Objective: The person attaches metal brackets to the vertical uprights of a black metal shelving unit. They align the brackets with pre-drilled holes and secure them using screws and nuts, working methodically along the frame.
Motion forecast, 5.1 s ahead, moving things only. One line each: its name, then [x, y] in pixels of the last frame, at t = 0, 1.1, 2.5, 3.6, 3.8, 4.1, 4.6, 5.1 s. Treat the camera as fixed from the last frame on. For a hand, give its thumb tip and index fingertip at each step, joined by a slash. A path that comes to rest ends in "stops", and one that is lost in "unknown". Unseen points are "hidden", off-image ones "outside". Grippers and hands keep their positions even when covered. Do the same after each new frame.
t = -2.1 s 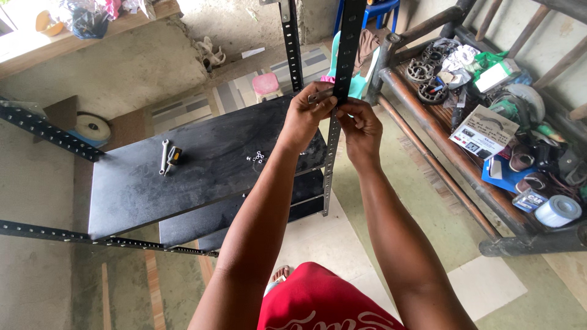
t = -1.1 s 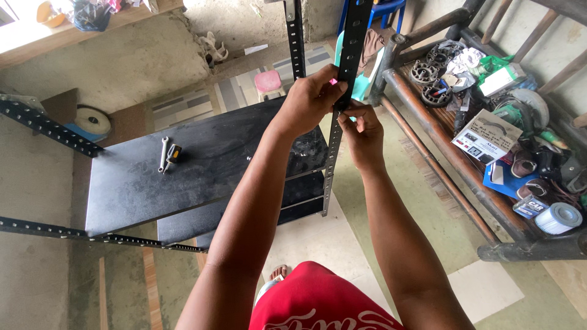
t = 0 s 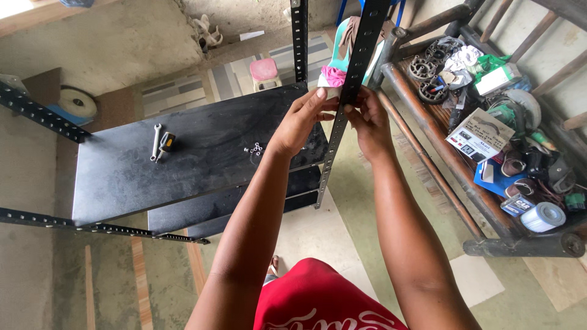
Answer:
left hand: [320, 91]/[340, 89] [306, 75]/[337, 85] [337, 95]/[339, 95] [336, 93]/[338, 94] stops
right hand: [344, 106]/[349, 86] [353, 101]/[345, 74] [342, 107]/[336, 80] stops

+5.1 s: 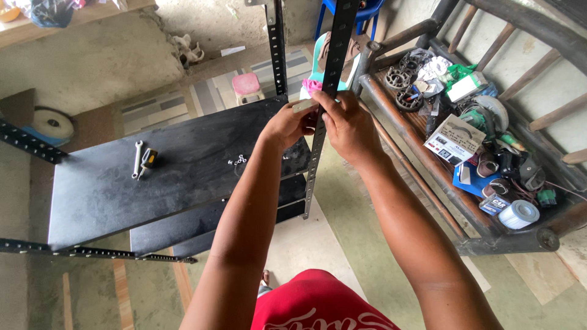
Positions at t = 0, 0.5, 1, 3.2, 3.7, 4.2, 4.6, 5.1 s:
small silver metal bracket: [305, 105] [305, 105] [305, 104] [290, 105] [304, 100] [321, 99] [361, 76] [361, 76]
left hand: [317, 103]/[320, 106] [321, 101]/[324, 104] [318, 104]/[323, 104] [315, 115]/[317, 109] [321, 112]/[322, 106] [324, 107]/[325, 96] [321, 134]/[320, 121] [307, 198]/[299, 193]

